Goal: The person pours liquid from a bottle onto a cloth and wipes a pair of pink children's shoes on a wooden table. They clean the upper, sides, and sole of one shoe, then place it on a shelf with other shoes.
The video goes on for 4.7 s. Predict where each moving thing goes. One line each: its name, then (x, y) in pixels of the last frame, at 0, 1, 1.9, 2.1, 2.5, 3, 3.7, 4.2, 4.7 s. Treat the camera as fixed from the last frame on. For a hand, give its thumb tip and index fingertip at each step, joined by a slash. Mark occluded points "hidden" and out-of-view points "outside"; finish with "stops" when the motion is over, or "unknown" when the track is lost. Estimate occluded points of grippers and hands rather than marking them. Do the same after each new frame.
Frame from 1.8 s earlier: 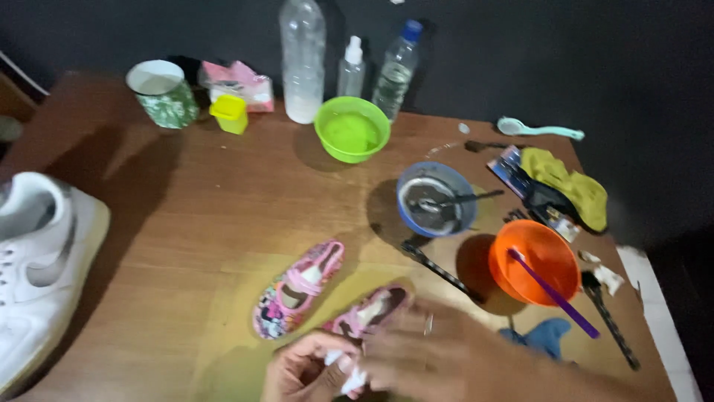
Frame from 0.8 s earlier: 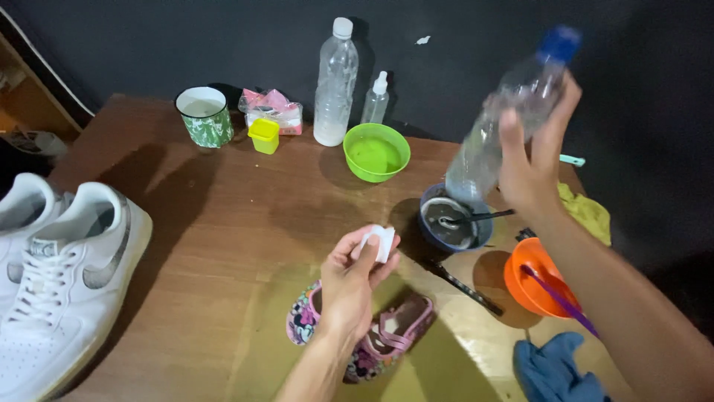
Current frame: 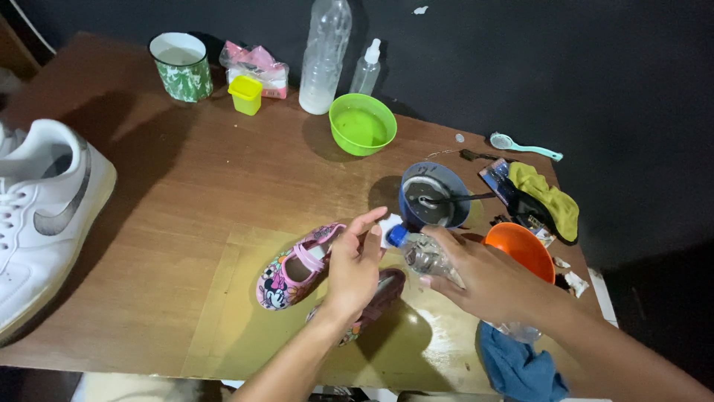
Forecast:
small white cotton pad: (388, 229) (387, 227) (387, 216) (407, 214) (375, 175) (369, 165) (393, 170) (453, 236) (464, 313)
clear plastic bottle with blue cap: (457, 277) (456, 272) (449, 211) (474, 110) (447, 115) (445, 127) stops
left hand: (375, 232)/(387, 210) (372, 233)/(384, 208) (376, 209)/(388, 204) (394, 206)/(406, 210) (362, 171)/(373, 173) (364, 164)/(368, 148) (390, 164)/(389, 155) (287, 167)/(309, 117) (236, 217)/(254, 171)
right hand: (429, 277)/(421, 232) (431, 277)/(414, 233) (437, 211)/(458, 168) (467, 97)/(504, 65) (440, 106)/(468, 87) (465, 110)/(489, 101) (400, 168)/(400, 161) (457, 232)/(471, 220) (467, 310)/(480, 301)

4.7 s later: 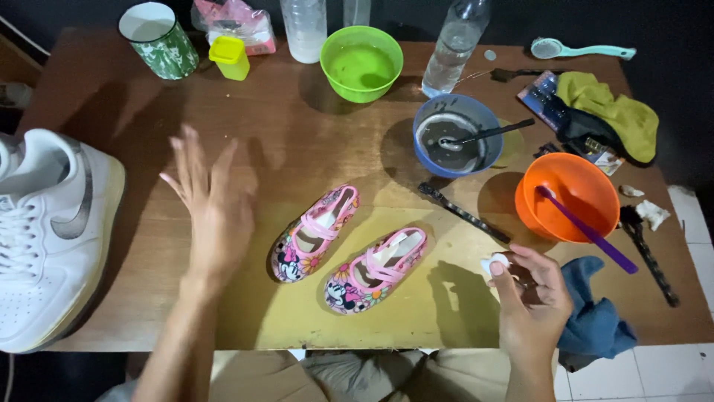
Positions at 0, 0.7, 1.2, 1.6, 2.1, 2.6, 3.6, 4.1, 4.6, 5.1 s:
small white cotton pad: (493, 266) (468, 263) (412, 245) (407, 245) (391, 260) (393, 257) (402, 290) (411, 285) (436, 286) (434, 283)
pink cartoon-print child's shoe: (375, 270) (376, 257) (359, 257) (362, 254) (367, 249) (371, 250) (374, 252) (378, 249) (396, 258) (369, 289)
left hand: (233, 194)/(234, 144) (330, 306)/(332, 283) (315, 302)/(315, 277) (321, 300)/(328, 279) (332, 300)/(342, 281) (355, 299)/(369, 270) (385, 289)/(396, 262) (383, 292)/(402, 257) (416, 285)/(420, 266) (389, 299)/(412, 287)
right hand: (496, 263)/(513, 251) (470, 274)/(471, 264) (417, 256)/(413, 242) (412, 253)/(406, 242) (401, 263)/(393, 255) (398, 263)/(394, 254) (408, 292)/(409, 282) (417, 292)/(415, 282) (437, 285)/(438, 276) (437, 285)/(441, 279)

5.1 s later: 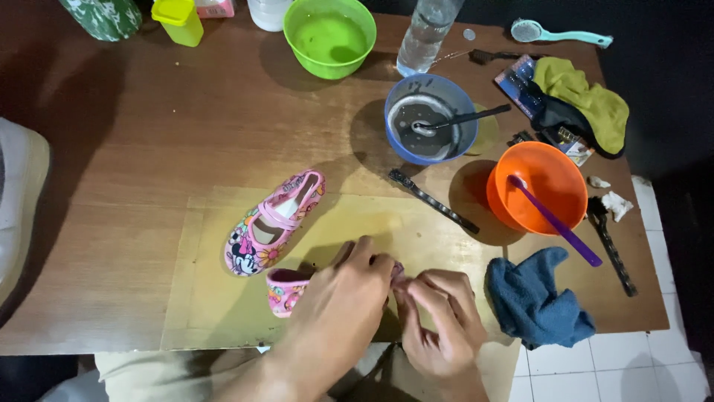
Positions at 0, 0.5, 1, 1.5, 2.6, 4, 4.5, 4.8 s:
small white cotton pad: (399, 281) (406, 263) (389, 269) (389, 260) (371, 257) hidden (324, 335) (324, 331)
pink cartoon-print child's shoe: (329, 288) (334, 276) (331, 275) (329, 274) (326, 263) (341, 284) (336, 295) (337, 292)
left hand: (353, 295)/(377, 283) (344, 277)/(374, 259) (369, 277)/(381, 256) (363, 279)/(378, 253) (359, 285)/(372, 249) (347, 311)/(353, 274) (354, 338)/(337, 270) (344, 334)/(336, 272)
right hand: (402, 284)/(406, 278) (411, 266)/(410, 260) (392, 270)/(390, 262) (391, 265)/(392, 254) (379, 262)/(376, 257) (349, 325)/(365, 318) (318, 331)/(327, 325) (314, 334)/(326, 321)

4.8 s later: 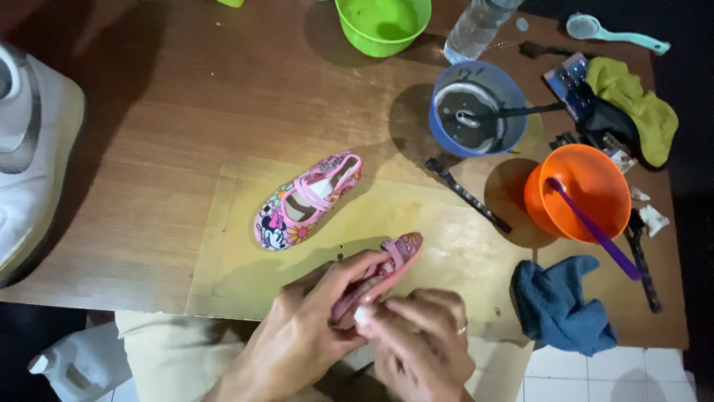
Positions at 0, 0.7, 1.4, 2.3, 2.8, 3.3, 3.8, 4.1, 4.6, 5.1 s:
small white cotton pad: (364, 316) (422, 251) (377, 259) (365, 246) (399, 296) (433, 345) (441, 282) (438, 282) (419, 283) (390, 203)
pink cartoon-print child's shoe: (377, 278) (344, 275) (360, 281) (353, 273) (356, 255) (320, 263) (213, 176) (221, 169) stops
pink cartoon-print child's shoe: (308, 201) (308, 201) (308, 201) (308, 201) (308, 201) (308, 201) (308, 201) (308, 201) (325, 195) (340, 228)
left hand: (380, 321)/(380, 258) (330, 292)/(323, 252) (344, 247)/(355, 268) (382, 171)/(357, 219) (374, 173)/(365, 190) (336, 167)/(350, 172) (293, 121)/(236, 141) (335, 189)/(312, 168) (327, 204)/(322, 188) (341, 226)/(338, 225)
right hand: (352, 318)/(368, 307) (424, 252)/(429, 244) (379, 264)/(382, 257) (366, 253)/(368, 242) (317, 307)/(318, 295) (432, 359)/(430, 345) (453, 277)/(447, 277) (449, 282)/(443, 273) (431, 286)/(427, 270) (396, 209)/(390, 201)

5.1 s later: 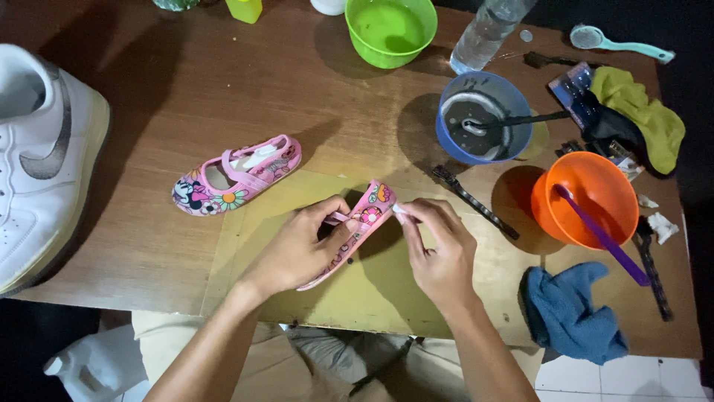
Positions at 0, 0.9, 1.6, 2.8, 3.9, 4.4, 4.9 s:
small white cotton pad: (398, 209) (341, 261) (352, 236) (396, 274) (379, 306) (378, 314) (382, 298)
pink cartoon-print child's shoe: (350, 233) (342, 228) (334, 223) (364, 308) (348, 336) (354, 327) (358, 321)
left hand: (351, 232)/(348, 231) (349, 216)/(348, 228) (329, 213)/(340, 192) (377, 294)/(384, 266) (377, 295)/(355, 297) (379, 278)/(359, 284) (376, 278)/(364, 281)
right hand: (405, 215)/(399, 207) (345, 263)/(344, 256) (356, 240)/(352, 231) (403, 280)/(398, 273) (386, 306)/(376, 303) (385, 313)/(379, 309) (389, 302)/(379, 299)

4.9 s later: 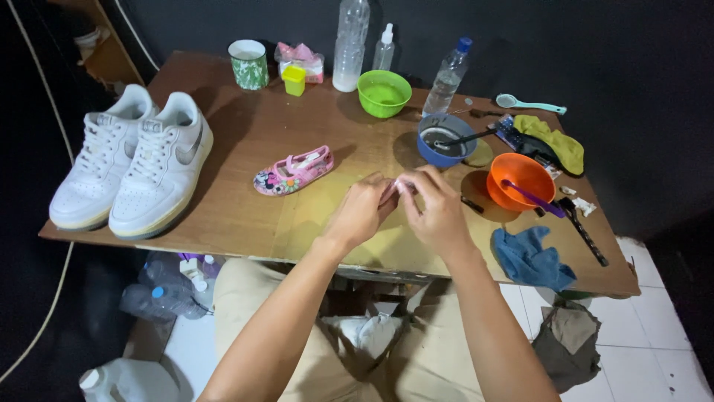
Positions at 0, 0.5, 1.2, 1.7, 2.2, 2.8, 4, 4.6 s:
small white cotton pad: (398, 183) (399, 180) (401, 172) (405, 174) (413, 206) (402, 217) (392, 223) (393, 222)
pink cartoon-print child's shoe: (387, 194) (385, 197) (387, 195) (391, 191) (367, 224) stops
left hand: (392, 202)/(385, 204) (393, 202)/(383, 205) (394, 197)/(384, 200) (398, 195)/(397, 186) (390, 227)/(401, 211) (386, 229)/(393, 219) (379, 228)/(395, 218) (355, 238)/(356, 220)
right hand: (402, 186)/(397, 183) (402, 184)/(396, 179) (405, 176)/(402, 172) (408, 178)/(408, 172) (415, 205)/(410, 205) (406, 218)/(404, 214) (394, 225)/(394, 221) (398, 224)/(395, 219)

